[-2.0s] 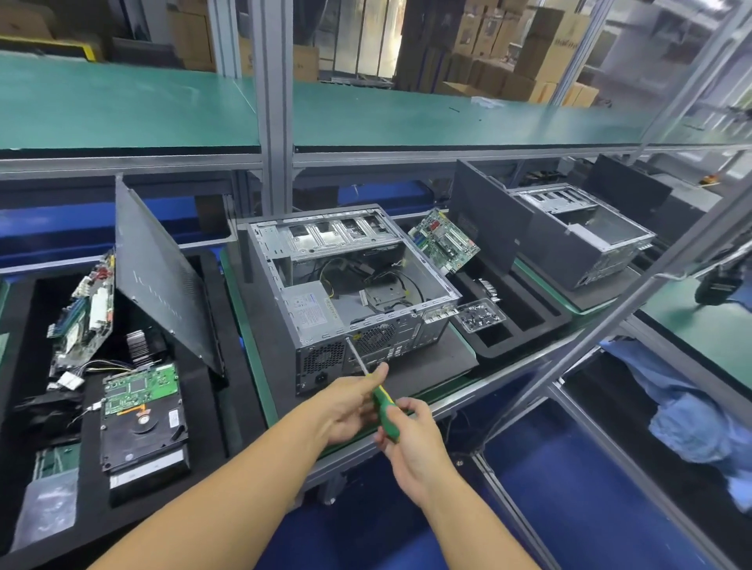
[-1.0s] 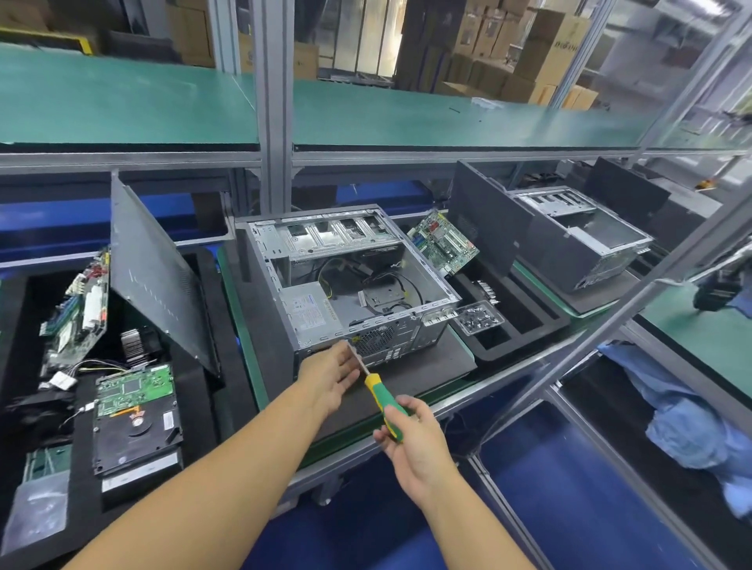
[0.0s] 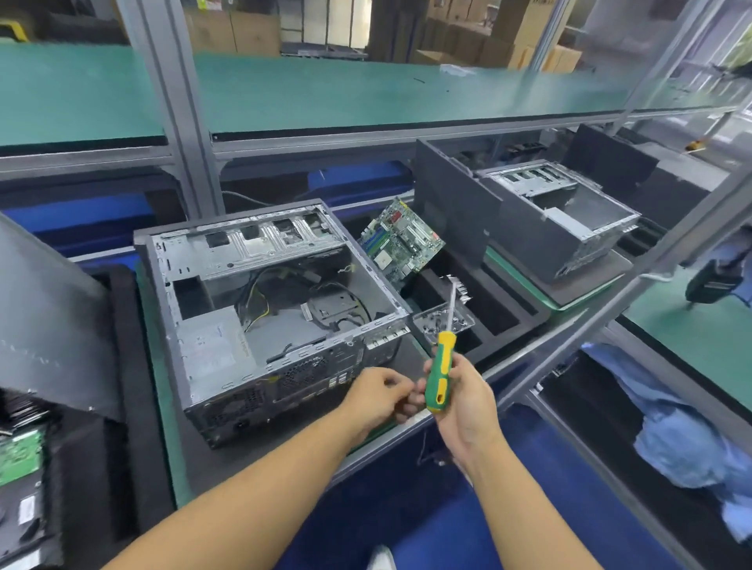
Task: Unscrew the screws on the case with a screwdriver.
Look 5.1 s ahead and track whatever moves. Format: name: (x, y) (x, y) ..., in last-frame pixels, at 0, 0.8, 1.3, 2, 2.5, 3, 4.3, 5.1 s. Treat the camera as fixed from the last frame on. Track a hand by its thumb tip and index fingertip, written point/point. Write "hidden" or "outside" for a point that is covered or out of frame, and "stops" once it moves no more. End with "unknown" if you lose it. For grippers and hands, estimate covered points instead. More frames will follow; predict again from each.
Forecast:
green and yellow screwdriver: (445, 347) (485, 307) (433, 306) (261, 503) (243, 493) (240, 489) (234, 505) (237, 503)
left hand: (411, 385)/(417, 397) (434, 322)/(430, 319) (416, 310)/(433, 331) (237, 472)/(245, 462) (232, 465)/(235, 453) (227, 463)/(237, 451) (239, 501)/(241, 486) (252, 496)/(251, 502)
right hand: (443, 373)/(428, 354) (490, 322)/(474, 318) (433, 312)/(424, 320) (258, 512)/(258, 520) (241, 501)/(241, 514) (235, 503)/(245, 506) (242, 530)/(216, 567) (229, 544)/(244, 534)

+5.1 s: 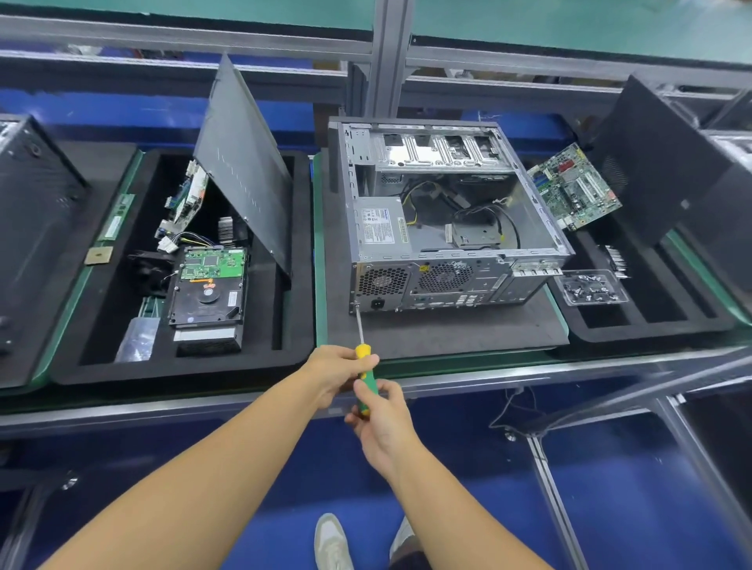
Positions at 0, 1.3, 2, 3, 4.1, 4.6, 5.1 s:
green and yellow screwdriver: (364, 358) (366, 362) (363, 361) (370, 359) (371, 362) (368, 361) (445, 340)
left hand: (378, 358)/(375, 364) (367, 363)/(371, 358) (377, 353)/(372, 354) (374, 354)/(380, 358) (373, 334)/(372, 344) (363, 309)/(360, 314) (356, 316)/(368, 325)
right hand: (353, 385)/(363, 385) (385, 380)/(357, 383) (365, 385)/(362, 385) (379, 379)/(363, 381) (373, 385)/(372, 382) (375, 377)/(369, 377) (448, 353)/(438, 361)

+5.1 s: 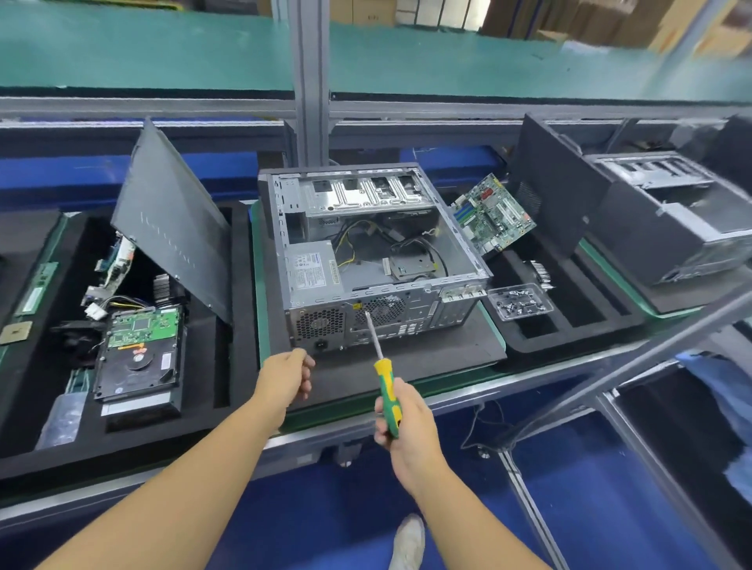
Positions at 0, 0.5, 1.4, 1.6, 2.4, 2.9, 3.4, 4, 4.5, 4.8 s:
green and yellow screwdriver: (384, 373) (535, 314) (549, 306) (508, 325) (362, 398) (356, 392) stops
left hand: (300, 359)/(312, 367) (504, 327)/(507, 326) (520, 294)/(539, 290) (473, 329)/(488, 328) (360, 395)/(363, 391) (351, 387)/(355, 386) (352, 389)/(355, 387) (338, 375)/(337, 380) (361, 393)/(357, 407) (358, 392)/(355, 413)
right hand: (389, 385)/(379, 395) (532, 321)/(524, 324) (547, 310)/(536, 311) (506, 332)/(492, 333) (360, 403)/(358, 407) (354, 398)/(351, 402) (355, 401)/(352, 405) (354, 404)/(344, 408) (354, 401)/(342, 409) (358, 406)/(345, 424)

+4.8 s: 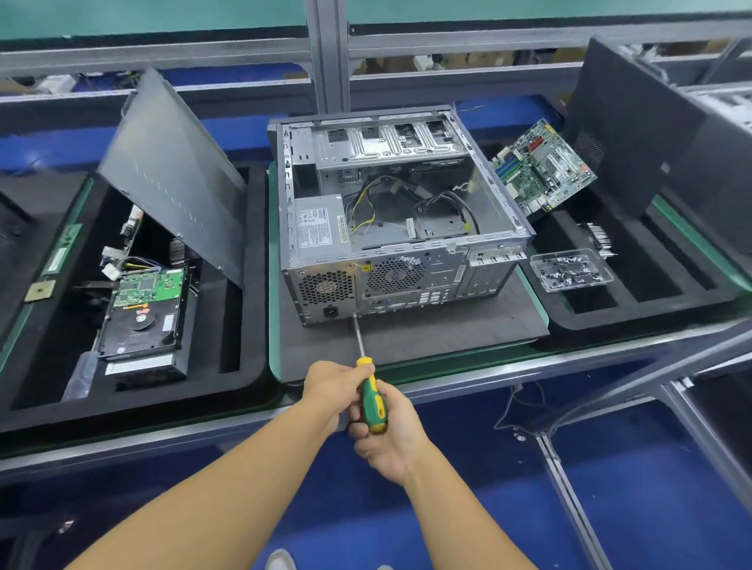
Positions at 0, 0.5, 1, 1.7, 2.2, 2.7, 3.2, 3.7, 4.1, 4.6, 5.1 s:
left hand: (369, 366)/(365, 387) (385, 365)/(372, 377) (384, 368)/(374, 390) (381, 373)/(371, 378) (385, 370)/(370, 373) (384, 368)/(361, 369) (382, 366)/(372, 378) (381, 372)/(382, 374) (372, 374)/(376, 375) (369, 371)/(376, 379) (362, 379)/(371, 385)
right hand: (368, 381)/(352, 399) (361, 380)/(366, 394) (351, 388)/(361, 394) (363, 392)/(376, 388) (364, 397)/(374, 394) (369, 393)/(376, 391) (374, 386)/(374, 392) (385, 391)/(378, 398) (387, 388)/(360, 395) (379, 392)/(355, 396) (384, 390)/(361, 395)

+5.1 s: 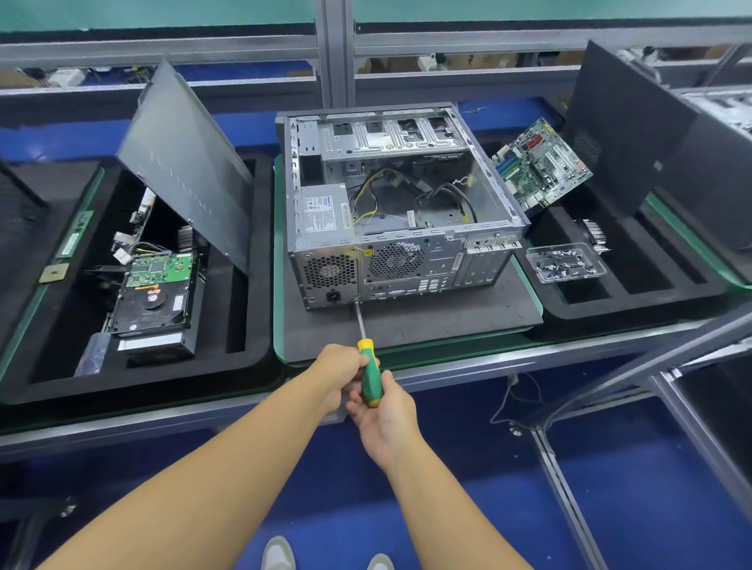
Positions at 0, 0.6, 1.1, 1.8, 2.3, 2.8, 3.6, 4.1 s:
green and yellow screwdriver: (367, 351) (372, 349) (392, 349) (600, 287) (642, 268) (570, 231) (319, 321) (318, 320)
left hand: (362, 360)/(371, 367) (363, 295)/(355, 312) (336, 295)/(346, 313) (548, 289)/(557, 286) (550, 250)/(566, 244) (569, 220)/(574, 212) (302, 271)/(318, 221) (311, 261)/(319, 219)
right hand: (384, 371)/(361, 375) (366, 376)/(382, 365) (405, 376)/(402, 366) (582, 298)/(565, 297) (632, 277)/(614, 280) (568, 233)/(545, 246) (319, 326)/(308, 310) (320, 325)/(314, 301)

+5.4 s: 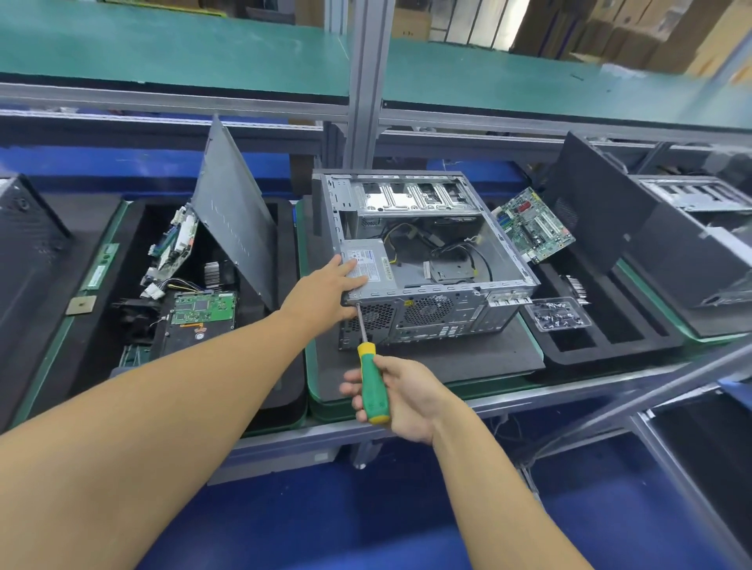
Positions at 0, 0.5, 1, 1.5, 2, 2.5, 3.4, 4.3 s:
left hand: (357, 306)/(367, 271) (358, 307)/(367, 274) (358, 307)/(368, 273) (357, 306)/(366, 274) (345, 316)/(363, 271) (351, 314)/(355, 268) (389, 346)/(393, 361) (380, 359)/(389, 351)
right hand: (373, 359)/(349, 381) (371, 356)/(351, 379) (374, 356)/(354, 376) (369, 359)/(353, 378) (372, 362)/(359, 377) (372, 359)/(361, 379) (369, 374)/(370, 385) (380, 363)/(358, 378)

